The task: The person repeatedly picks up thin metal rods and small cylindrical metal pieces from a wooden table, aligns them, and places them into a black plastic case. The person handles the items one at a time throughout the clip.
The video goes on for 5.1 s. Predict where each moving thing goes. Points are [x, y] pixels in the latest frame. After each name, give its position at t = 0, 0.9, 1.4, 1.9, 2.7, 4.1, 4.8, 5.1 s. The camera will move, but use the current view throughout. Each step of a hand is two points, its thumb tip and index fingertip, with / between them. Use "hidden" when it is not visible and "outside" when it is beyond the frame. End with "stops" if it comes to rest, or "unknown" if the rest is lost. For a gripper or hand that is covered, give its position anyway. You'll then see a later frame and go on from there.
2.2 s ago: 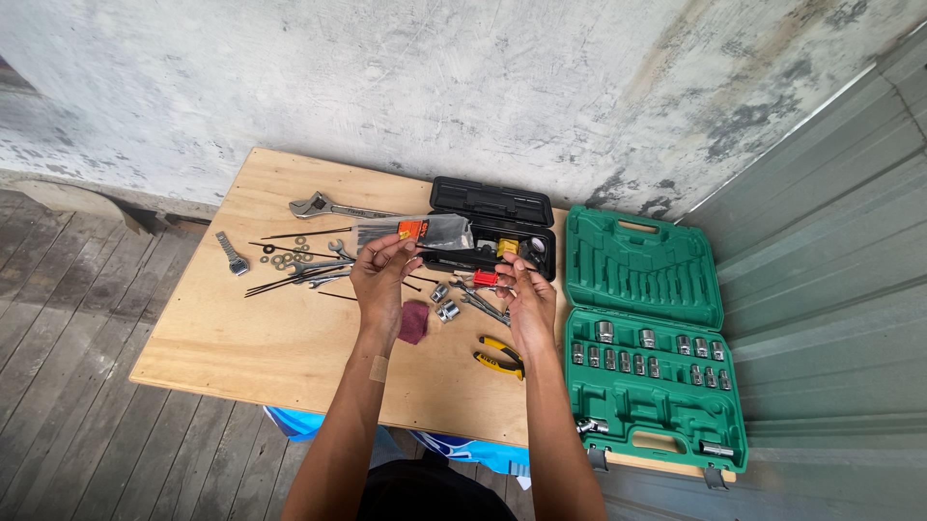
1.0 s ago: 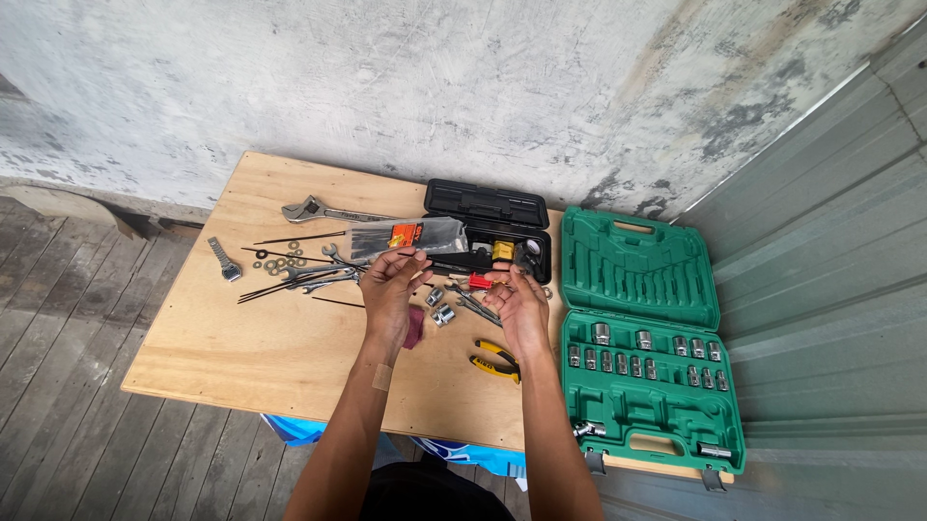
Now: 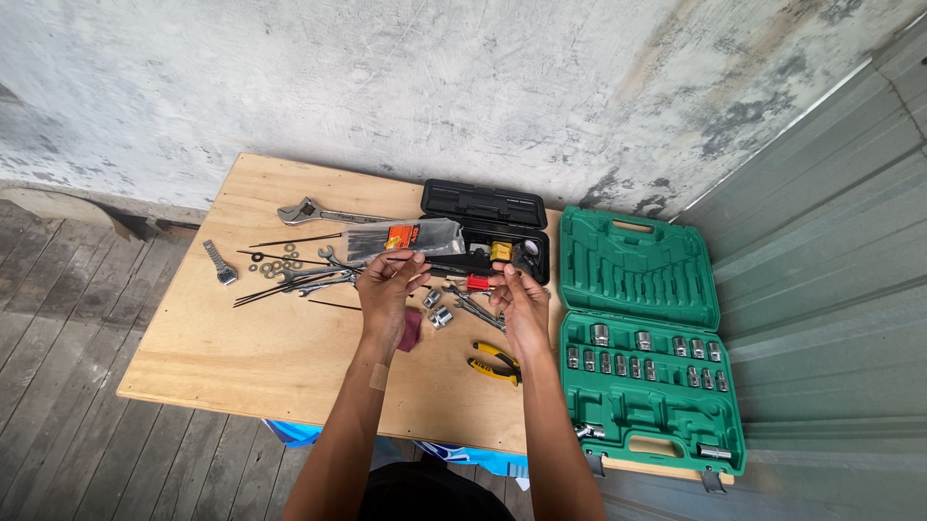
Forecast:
black cable tie: [455, 268] [450, 261] [477, 238] [496, 238] [428, 228] hidden hidden hidden
black cable tie: [295, 240] [295, 240] [295, 240] [295, 240] [295, 240] [281, 252] [264, 235] [268, 233]
left hand: [418, 257]/[415, 253] [434, 258]/[422, 246] [430, 229]/[427, 226] [436, 271]/[430, 214] [422, 262]/[426, 201] [253, 263]/[252, 253] [233, 234]/[231, 231] [217, 231]/[217, 229]
right hand: [510, 269]/[495, 266] [490, 267]/[479, 261] [526, 240]/[544, 226] [550, 242]/[568, 230] [448, 225]/[438, 220] [307, 250]/[304, 243] [302, 242]/[297, 233] [314, 240]/[313, 235]

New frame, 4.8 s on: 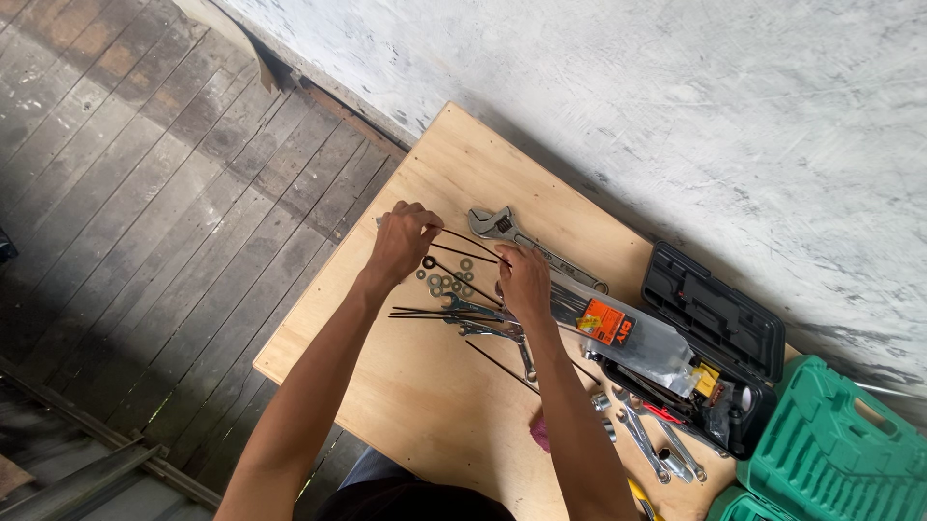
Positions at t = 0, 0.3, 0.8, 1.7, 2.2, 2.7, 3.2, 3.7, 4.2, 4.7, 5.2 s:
black cable tie: [466, 239] [480, 253] [622, 355] [723, 483] [734, 505] outside outside [750, 515] [752, 511] outside [763, 519]
left hand: [439, 229]/[439, 225] [434, 237]/[435, 234] [571, 331]/[574, 333] [746, 516]/[734, 487] [714, 491]/[700, 463] outside/[736, 495] [732, 507]/[713, 457] outside/[736, 483] [740, 510]/[724, 476] [742, 517]/[735, 491] [744, 515]/[725, 469]
right hand: [500, 263]/[499, 249] [523, 281]/[524, 272] [698, 402]/[694, 391] [742, 497]/[728, 479] outside outside/[722, 500] outside outside/[777, 515] outside outside outside

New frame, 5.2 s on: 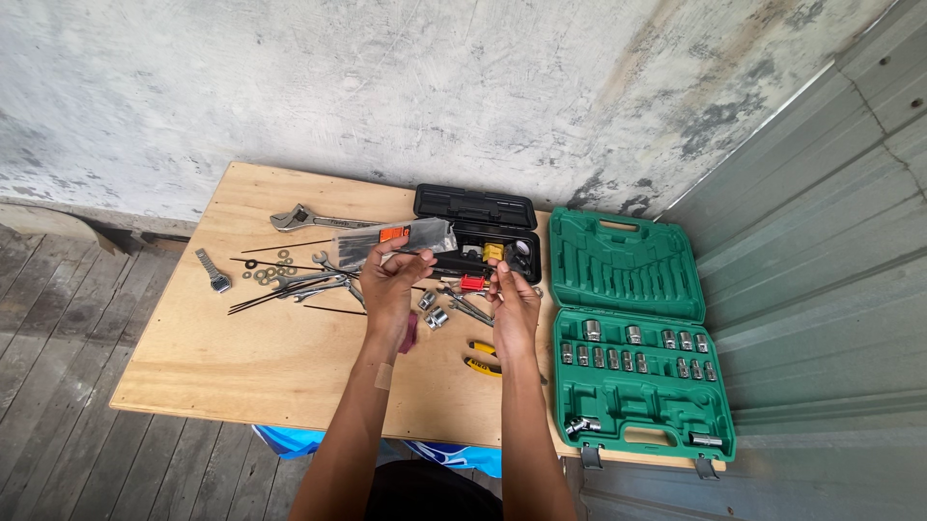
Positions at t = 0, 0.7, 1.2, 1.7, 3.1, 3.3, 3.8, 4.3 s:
black cable tie: [452, 259] [455, 261] [448, 261] [460, 259] [463, 229] [477, 230] [468, 229] [426, 228]
left hand: [424, 254]/[408, 240] [423, 255]/[407, 240] [428, 258]/[416, 247] [414, 252]/[404, 241] [415, 226]/[409, 220] [430, 245]/[419, 223] [415, 270]/[419, 211] [414, 262]/[420, 204]
right hand: [503, 267]/[489, 262] [506, 267]/[493, 261] [496, 269]/[486, 264] [519, 272]/[508, 261] [532, 239]/[541, 230] [538, 231]/[547, 223] [515, 229]/[524, 222] [449, 221]/[435, 225]

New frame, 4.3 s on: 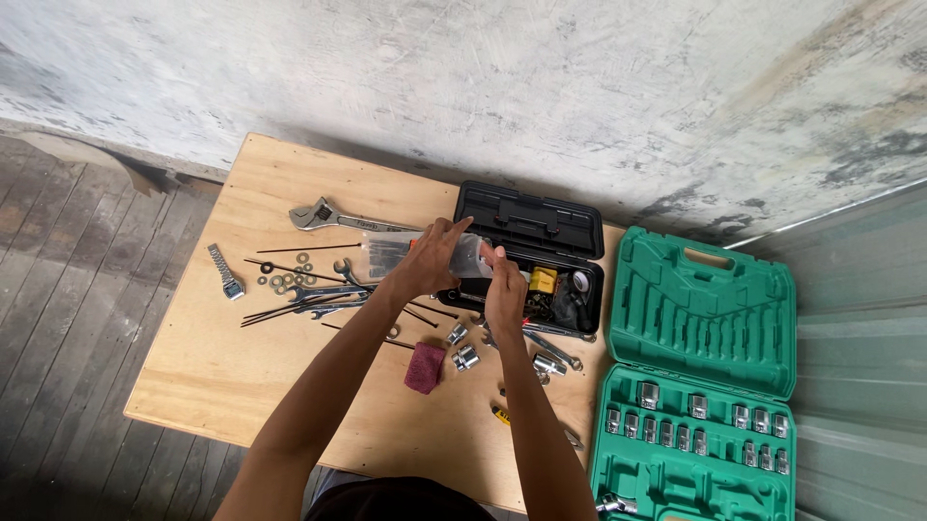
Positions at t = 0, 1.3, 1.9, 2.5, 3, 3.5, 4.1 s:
black cable tie: [309, 247] [307, 250] [307, 250] [311, 248] [391, 253] [478, 323] [494, 335]
left hand: [455, 287]/[469, 217] [262, 260]/[272, 249] [268, 261]/[268, 262] [261, 250]/[264, 241] [323, 251]/[333, 254] [476, 327]/[460, 307] [459, 327]/[443, 318]
right hand: [502, 251]/[484, 246] [345, 255]/[340, 239] [350, 247]/[346, 243] [356, 252]/[354, 246] [465, 260]/[461, 254] [493, 326]/[483, 317] [563, 347]/[549, 336]

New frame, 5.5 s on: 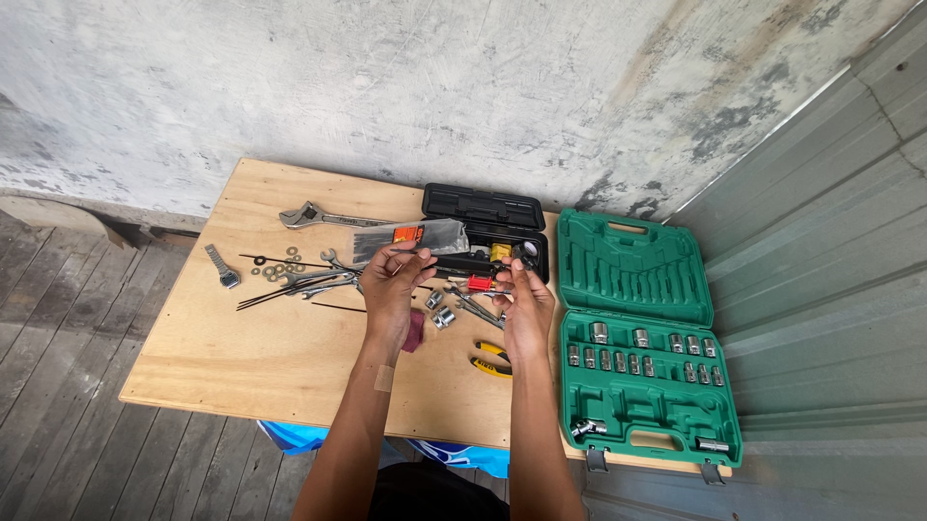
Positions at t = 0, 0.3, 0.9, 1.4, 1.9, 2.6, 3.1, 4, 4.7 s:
left hand: [424, 252]/[417, 243] [421, 252]/[415, 244] [439, 258]/[430, 250] [429, 255]/[423, 245] [433, 254]/[426, 246] [462, 267]/[454, 258] [418, 249]/[411, 243] [440, 258]/[434, 252] [455, 267]/[448, 259]
right hand: [518, 265]/[504, 262] [517, 269]/[505, 260] [507, 267]/[493, 263] [517, 264]/[504, 259] [509, 267]/[494, 262] [474, 269]/[464, 262] [517, 267]/[501, 263] [511, 268]/[495, 264] [488, 272]/[475, 263]

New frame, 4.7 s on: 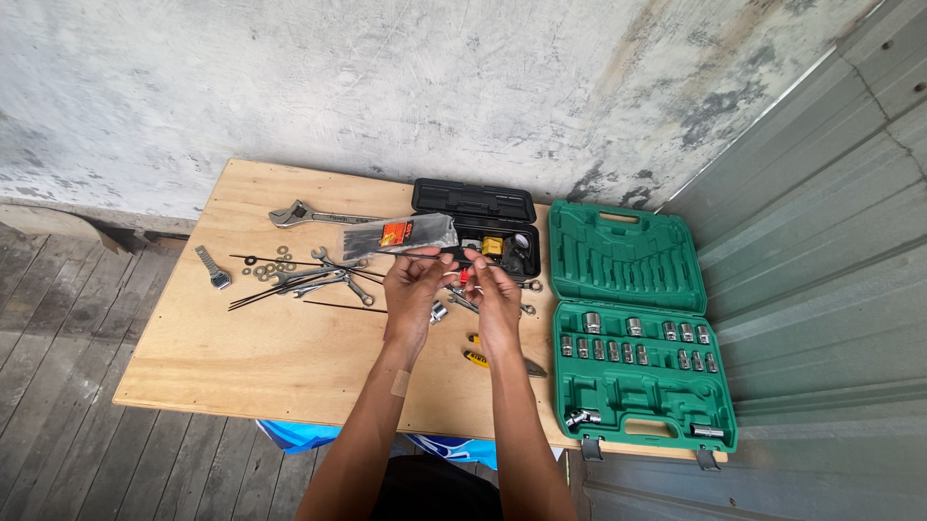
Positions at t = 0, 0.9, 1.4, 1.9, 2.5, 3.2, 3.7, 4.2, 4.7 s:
black cable tie: [442, 258] [452, 249] [442, 251] [452, 220] [478, 217] [445, 222] hidden hidden hidden
left hand: [446, 259]/[439, 251] [409, 243]/[404, 233] [446, 251]/[443, 244] [415, 214]/[414, 212] [434, 261]/[428, 204] [412, 252]/[428, 201] [421, 255]/[423, 208] [338, 275]/[334, 244] [312, 282]/[310, 266]
right hand: [478, 262]/[466, 254] [514, 258]/[505, 248] [461, 254]/[453, 244] [502, 220]/[508, 211] [537, 221]/[543, 216] [480, 217]/[483, 212] [442, 232]/[445, 223] [420, 233]/[416, 224] [363, 283]/[360, 273]

